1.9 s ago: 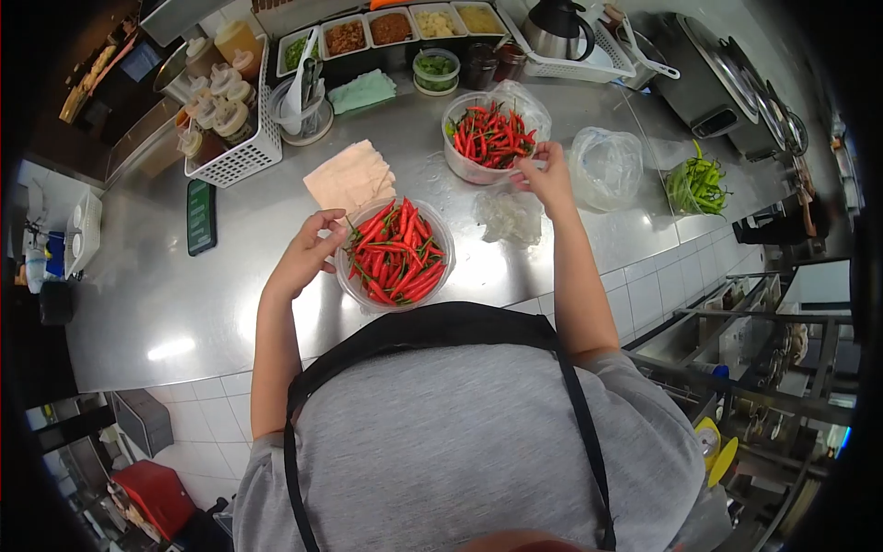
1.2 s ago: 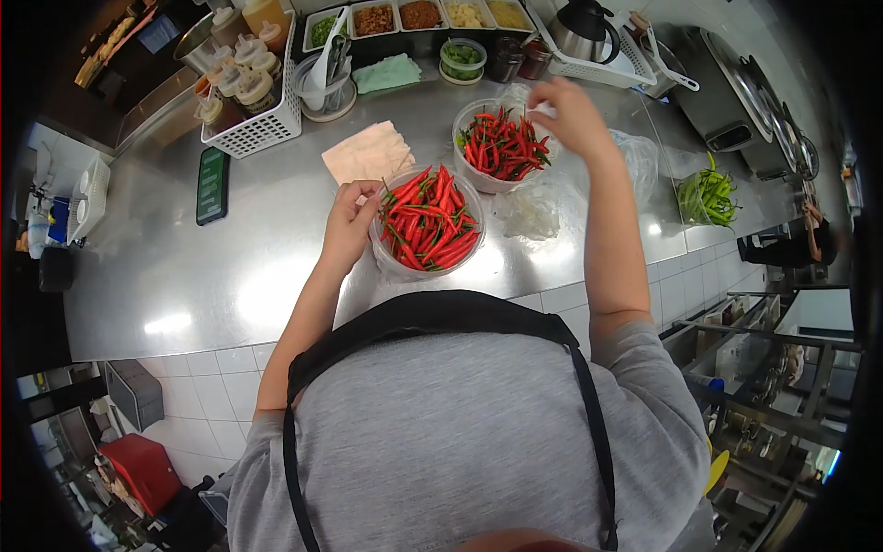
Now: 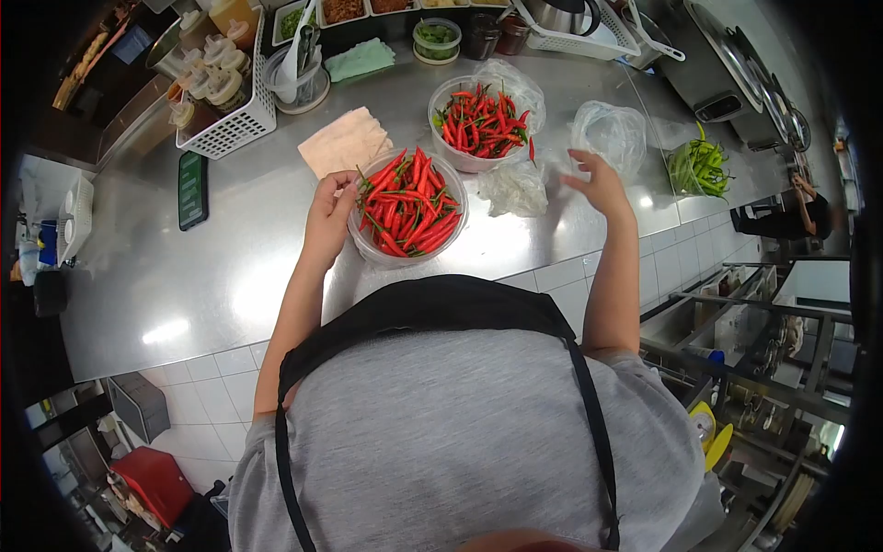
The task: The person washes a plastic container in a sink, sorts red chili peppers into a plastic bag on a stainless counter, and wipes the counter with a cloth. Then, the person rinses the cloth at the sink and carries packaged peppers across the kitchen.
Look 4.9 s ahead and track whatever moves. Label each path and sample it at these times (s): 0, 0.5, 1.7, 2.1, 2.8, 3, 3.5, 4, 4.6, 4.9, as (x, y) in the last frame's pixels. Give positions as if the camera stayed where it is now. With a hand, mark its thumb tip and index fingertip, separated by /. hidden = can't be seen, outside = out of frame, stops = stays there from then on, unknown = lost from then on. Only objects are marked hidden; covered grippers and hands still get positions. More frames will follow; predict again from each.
clear plastic bag of red chilies: (408, 207) (409, 203) (403, 206) (401, 206) (400, 210) (398, 211) (384, 219) (395, 212) (390, 213) (397, 219)
handful of red chilies: hidden hidden (469, 123) (465, 126) (489, 102) (491, 88) (384, 195) hidden hidden hidden
left hand: (354, 187)/(358, 178) (354, 185)/(357, 176) (352, 185)/(358, 178) (352, 185)/(359, 180) (352, 185)/(356, 179) (351, 185)/(355, 179) (329, 198)/(331, 189) (352, 233)/(355, 234) (345, 227)/(345, 233) (387, 221)/(379, 210)
right hand: (563, 176)/(573, 154) (586, 168)/(585, 142) (467, 150)/(461, 105) (474, 151)/(456, 116) (494, 126)/(477, 98) (489, 113)/(473, 83) (419, 234)/(371, 210) (477, 202)/(477, 209) (470, 195)/(470, 199) (465, 201)/(469, 185)

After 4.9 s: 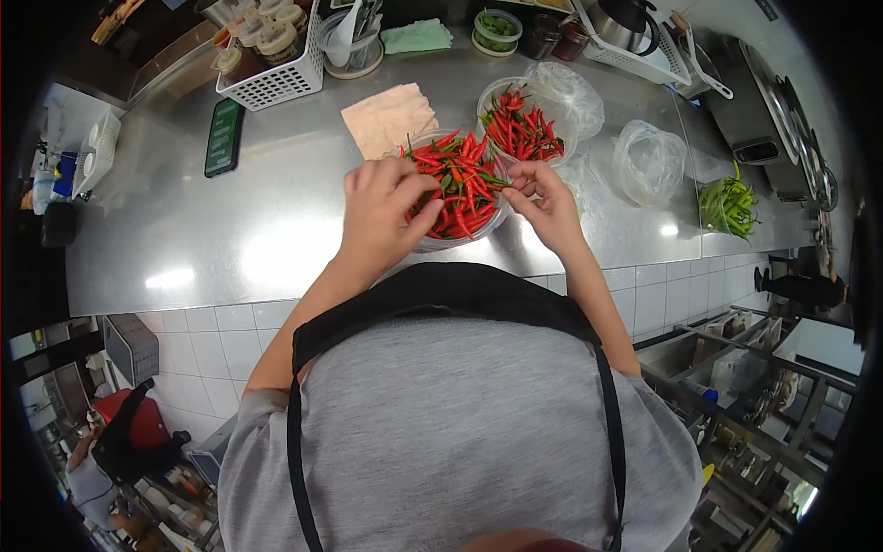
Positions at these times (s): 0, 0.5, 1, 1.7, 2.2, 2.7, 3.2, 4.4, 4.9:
clear plastic bag of red chilies: (450, 188) (450, 188) (450, 188) (447, 189) (447, 188) (448, 183) (435, 179) stops
withered red chili: (494, 185) (552, 181) stops
left hand: (430, 197)/(425, 185) (455, 193)/(449, 181) (437, 179)/(429, 162) (380, 177)/(382, 188) (385, 156)/(382, 173) (387, 154)/(381, 161) (371, 139)/(367, 144) (404, 119)/(410, 108) (388, 214)/(388, 163)
right hand: (507, 193)/(514, 179) (571, 180)/(577, 171) (462, 188)/(468, 157) (522, 189)/(530, 189) (509, 187)/(511, 190) (511, 185)/(517, 185) (503, 182)/(512, 184) (494, 184)/(493, 165) (501, 152)/(487, 110)

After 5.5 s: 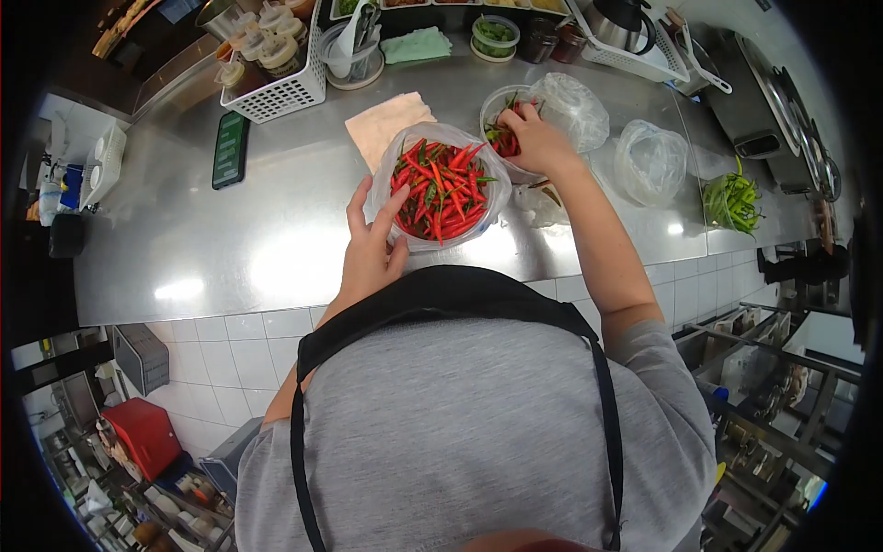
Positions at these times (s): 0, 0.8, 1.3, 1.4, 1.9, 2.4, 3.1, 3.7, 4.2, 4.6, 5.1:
handful of red chilies: (506, 135) (563, 111) (575, 104) (576, 102) hidden hidden hidden hidden hidden hidden hidden
handful of red chilies: hidden hidden hidden hidden hidden (519, 138) (519, 141) (559, 119) (435, 172) hidden hidden
left hand: (392, 241)/(404, 188) (378, 220)/(366, 140) (392, 236)/(385, 152) (395, 234)/(386, 150) (387, 230)/(369, 145) (390, 231)/(374, 151) (397, 236)/(383, 154) (397, 237)/(385, 155) (397, 227)/(374, 144) (395, 227)/(371, 146) (393, 234)/(380, 152)
right hand: (507, 158)/(499, 119) (560, 134)/(549, 106) (567, 120)/(571, 107) (566, 116)/(573, 106) (492, 133)/(481, 114) (517, 165)/(516, 134) (526, 169)/(515, 140) (559, 132)/(553, 107) (444, 194)/(423, 156) (536, 125)/(535, 118) (519, 141)/(519, 123)

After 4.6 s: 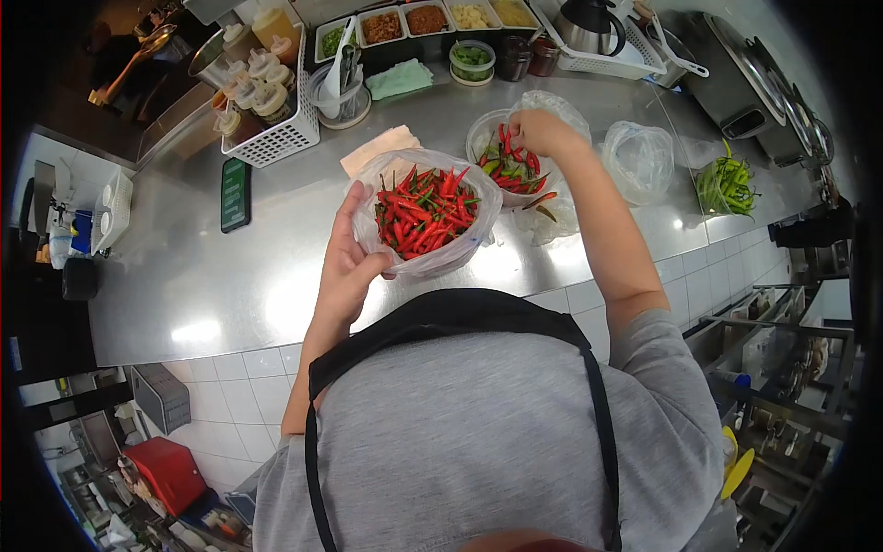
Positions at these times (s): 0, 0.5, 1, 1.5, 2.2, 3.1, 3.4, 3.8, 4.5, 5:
red chili: hidden hidden hidden (503, 148) (506, 135) (461, 176) hidden hidden hidden hidden
left hand: (389, 256)/(361, 184) (389, 263)/(370, 188) (392, 260)/(369, 188) (389, 264)/(368, 190) (393, 261)/(371, 189) (394, 258)/(369, 184) (395, 181)/(365, 119) (488, 156)/(500, 154) (485, 164)/(483, 163) (498, 122)/(497, 123)
right hand: (518, 143)/(517, 136) (506, 160)/(504, 143) (521, 156)/(521, 144) (504, 138)/(508, 134) (504, 153)/(511, 141) (468, 157)/(467, 144) (517, 156)/(519, 149) (523, 149)/(522, 140) (530, 192)/(518, 176) (537, 174)/(527, 164)

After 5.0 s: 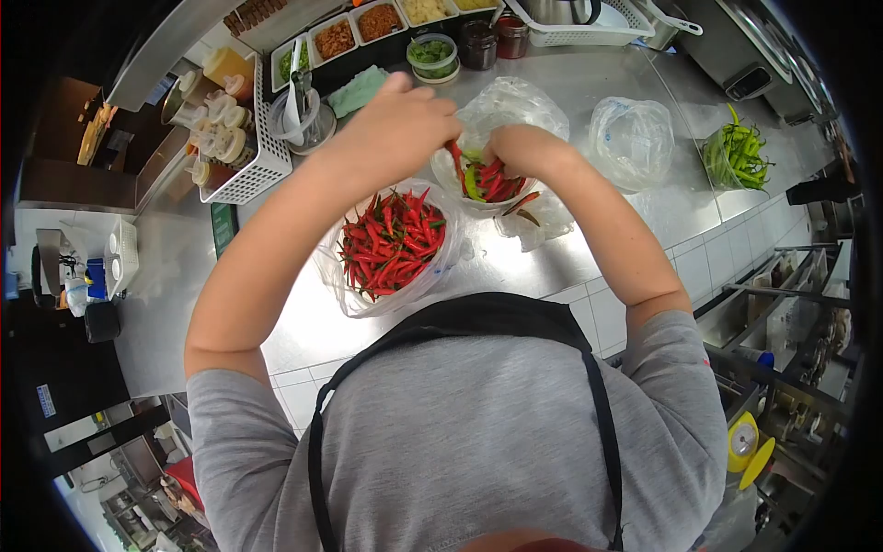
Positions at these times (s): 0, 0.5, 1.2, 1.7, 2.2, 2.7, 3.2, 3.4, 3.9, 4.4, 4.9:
small bunch of red chilies: (493, 172) (386, 227) hidden hidden hidden hidden hidden hidden hidden hidden hidden
small bunch of red chilies: hidden hidden (494, 184) (491, 191) (499, 192) (503, 185) (388, 222) hidden hidden hidden hidden
left hand: (440, 142)/(441, 141) (323, 227)/(346, 196) (450, 168)/(457, 170) (463, 169)/(462, 173) (467, 152)/(467, 155) (346, 241)/(358, 227) (317, 179)/(326, 143) (350, 163)/(364, 134) (486, 188)/(498, 199) (484, 191)/(481, 193) (473, 150)/(472, 146)
right hand: (513, 175)/(502, 165) (408, 238)/(380, 227) (505, 192)/(494, 178) (512, 195)/(507, 179) (518, 202)/(509, 188) (528, 198)/(515, 185) (405, 230)/(391, 215) (434, 194)/(417, 179) (521, 189)/(522, 183) (528, 187)/(521, 183) (516, 186)/(510, 184)

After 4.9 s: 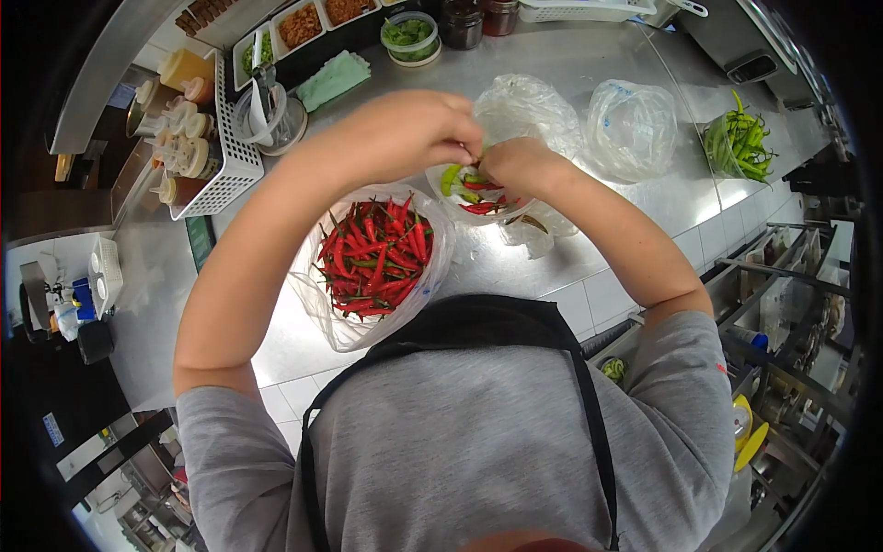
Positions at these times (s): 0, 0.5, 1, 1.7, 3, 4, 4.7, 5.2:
small bunch of red chilies: (481, 184) (476, 186) (446, 176) hidden hidden hidden hidden hidden
red chili: hidden hidden hidden hidden (484, 205) (491, 200) (370, 247) hidden
left hand: (463, 159)/(461, 151) (339, 284)/(350, 264) (316, 293)/(299, 249) (297, 273)/(283, 228) (365, 162)/(369, 152) (450, 131)/(474, 101) (298, 308)/(284, 261) (279, 325)/(261, 287)
right hand: (509, 182)/(502, 179) (498, 185)/(499, 183) (462, 182)/(458, 169) (481, 167)/(470, 148) (507, 176)/(507, 175) (502, 194)/(501, 187) (382, 239)/(380, 215) (538, 235)/(531, 216)

